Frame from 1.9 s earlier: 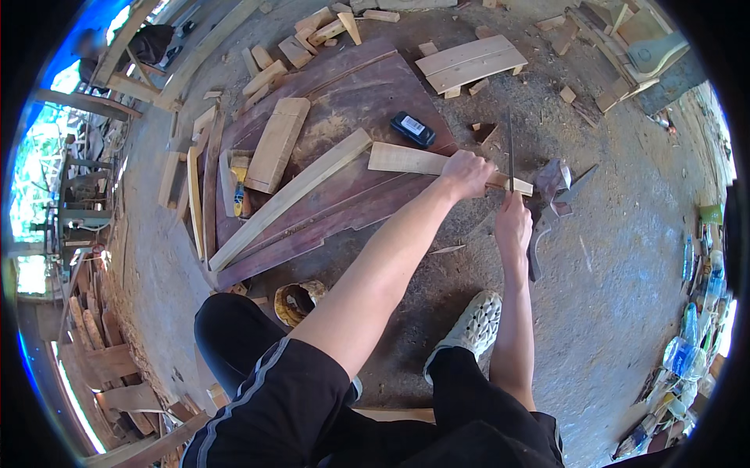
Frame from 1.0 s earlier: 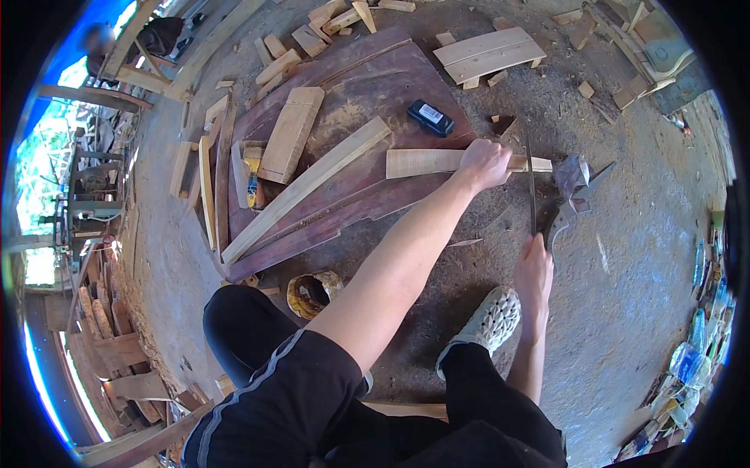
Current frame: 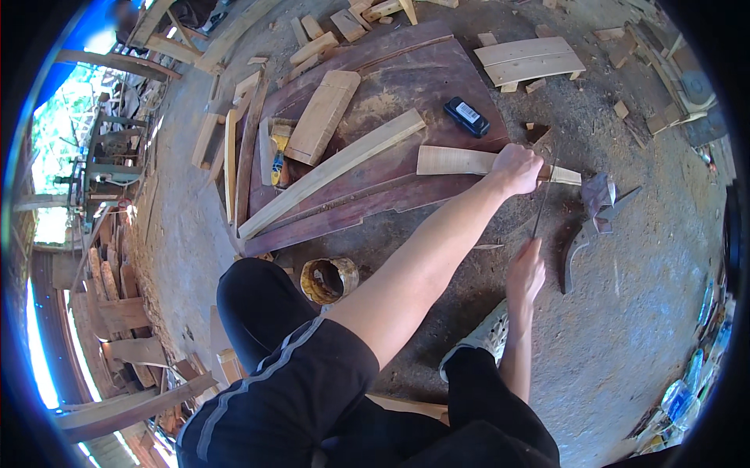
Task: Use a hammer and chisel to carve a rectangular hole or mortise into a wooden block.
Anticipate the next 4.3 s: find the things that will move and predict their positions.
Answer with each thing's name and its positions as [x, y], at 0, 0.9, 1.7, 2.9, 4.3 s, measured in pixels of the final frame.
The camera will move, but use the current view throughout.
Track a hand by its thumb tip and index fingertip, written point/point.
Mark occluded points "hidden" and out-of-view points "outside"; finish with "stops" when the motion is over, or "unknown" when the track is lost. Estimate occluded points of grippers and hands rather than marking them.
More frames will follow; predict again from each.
narrow hand saw: [543, 208] [549, 209] [559, 128] [398, 90] [398, 90]
thick wooden mallet block: [313, 48] [313, 48] [313, 48] [313, 48] [301, 33]
left hand: [537, 178]/[528, 170] [539, 181]/[530, 170] [534, 194]/[540, 157] [324, 48]/[314, 42] [302, 35]/[294, 32]
right hand: [528, 241]/[531, 249] [536, 251]/[536, 258] [557, 175]/[559, 187] [390, 86]/[404, 68] [388, 87]/[403, 68]

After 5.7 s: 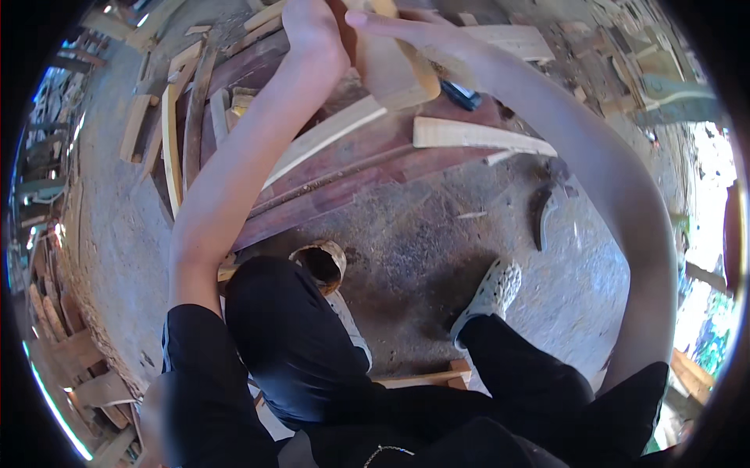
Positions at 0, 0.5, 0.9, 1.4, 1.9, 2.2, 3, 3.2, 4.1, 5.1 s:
short tapered pale plank: [480, 136] [480, 136] [465, 148] [463, 149] [463, 149] [458, 141] [457, 143] [459, 143] [455, 147] [444, 149]
thick wooden mallet block: [396, 64] [566, 99] [517, 127] [502, 156] [495, 156] [636, 180] [546, 136] [558, 160] [538, 161] [521, 130]
left hand: outside [456, 125]/[443, 102] [417, 172]/[429, 143] [399, 178]/[404, 143] [405, 175]/[408, 141] [395, 173]/[394, 141] [400, 168]/[400, 139] [402, 172]/[403, 143] [413, 176]/[398, 146] [419, 175]/[403, 145]
right hand: [356, 20]/[345, 34] [567, 78]/[550, 83] [519, 108]/[509, 112] [503, 177]/[522, 163] [499, 176]/[520, 167] [600, 175]/[624, 182] [520, 161]/[543, 157] [521, 165]/[547, 162] [512, 170]/[536, 167] [496, 157]/[517, 147]

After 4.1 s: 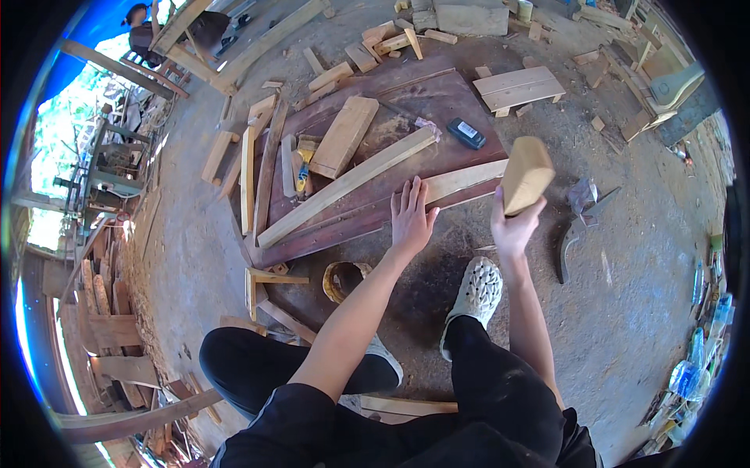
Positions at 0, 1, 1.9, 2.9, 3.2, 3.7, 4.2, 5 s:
thick wooden mallet block: [526, 175] [516, 154] [502, 161] [537, 244] [527, 240] [524, 247] [524, 253] [522, 244]
left hand: [436, 209]/[423, 182] [440, 207]/[426, 181] [283, 260]/[279, 258] [299, 276]/[281, 262] [312, 265]/[297, 250] [285, 277]/[275, 272] [296, 279]/[278, 262] [312, 175]/[298, 170]
right hand: [503, 186]/[530, 183] [496, 181]/[521, 173] [486, 188]/[511, 181] [523, 256]/[542, 255] [513, 257]/[534, 252] [510, 267]/[533, 259] [513, 271]/[536, 264] [511, 264]/[532, 256]

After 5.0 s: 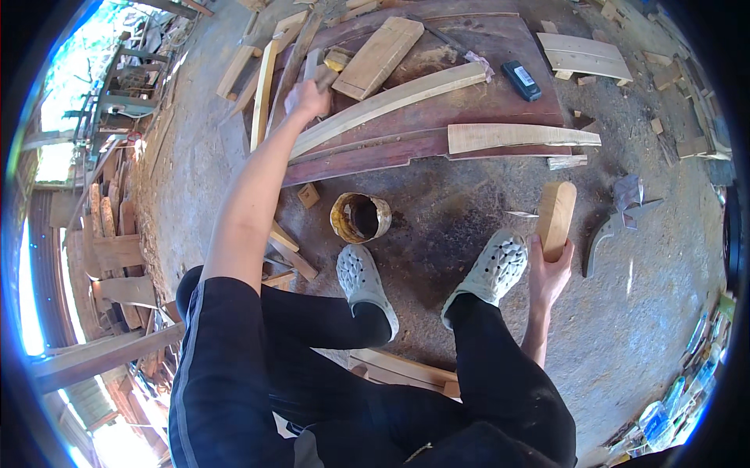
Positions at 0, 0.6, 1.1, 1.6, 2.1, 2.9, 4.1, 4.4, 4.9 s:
thick wooden mallet block: [554, 219] [551, 203] [560, 206] [557, 204] [565, 209] [577, 235] [551, 262] [549, 259] [607, 299]
reddish wooden block with mortise: [325, 78] [310, 81] [349, 89] [491, 159] [493, 210] [486, 202] stops
wooden-handled chisel: [293, 99] [283, 118] [325, 140] [445, 182] [470, 214] [470, 152] [491, 192] [493, 198] [533, 231]
left hand: [330, 93]/[315, 86] [324, 103]/[292, 100] [346, 108]/[341, 121] [477, 183]/[465, 193] [470, 222]/[462, 215] [500, 146]/[479, 157] [517, 183]/[503, 192] [520, 191]/[506, 200] [549, 223]/[534, 226]
right hand: [538, 237]/[561, 235] [541, 217]/[564, 217] [547, 215]/[568, 220] [543, 213]/[567, 220] [553, 212]/[572, 225] [580, 235]/[570, 229] [545, 269]/[559, 264] [537, 269]/[559, 260] [564, 300]/[600, 282]

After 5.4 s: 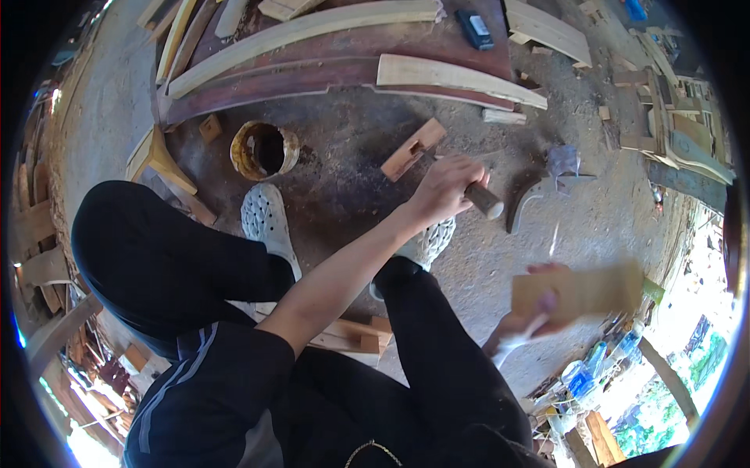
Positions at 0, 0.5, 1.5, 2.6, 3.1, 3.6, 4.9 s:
thick wooden mallet block: [577, 292] [518, 210] [674, 313] [506, 189] [640, 338] [602, 221] [554, 229]
wooden-handled chisel: [471, 190] [457, 169] [465, 149] [458, 159] [458, 152] [445, 140] [451, 176]
left hand: [487, 185]/[472, 184] [478, 162]/[461, 164] [474, 149]/[467, 148] [470, 160]/[464, 155] [468, 155]/[461, 150] [464, 132]/[448, 137] [475, 164]/[455, 168]
right hand: [536, 270]/[540, 260] [493, 232]/[515, 234] [529, 220]/[563, 203] [482, 220]/[510, 208] [610, 319]/[613, 258] [565, 218]/[602, 219] [528, 237]/[564, 233]

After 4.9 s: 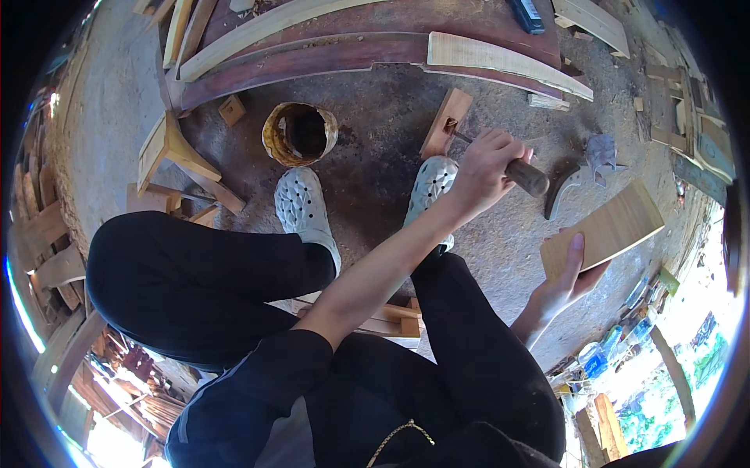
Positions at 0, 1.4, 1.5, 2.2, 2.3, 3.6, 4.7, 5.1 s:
thick wooden mallet block: [602, 230] [559, 194] [589, 206] [642, 298] [552, 176] [637, 248] [646, 298] [557, 187]
wooden-handled chisel: [510, 167] [502, 157] [502, 155] [503, 138] [499, 139] [504, 137] [511, 144] [499, 139]
left hand: [533, 157]/[515, 160] [525, 154]/[513, 152] [523, 152]/[512, 150] [516, 137]/[511, 134] [511, 140]/[510, 135] [513, 136]/[506, 133] [521, 145]/[518, 139] [515, 143]/[510, 139]
right hand: [580, 237]/[608, 234] [556, 235]/[573, 219] [558, 233]/[575, 217] [605, 243]/[601, 221] [571, 225]/[574, 217] [544, 215]/[563, 199] [572, 230]/[594, 223] [554, 238]/[566, 225]

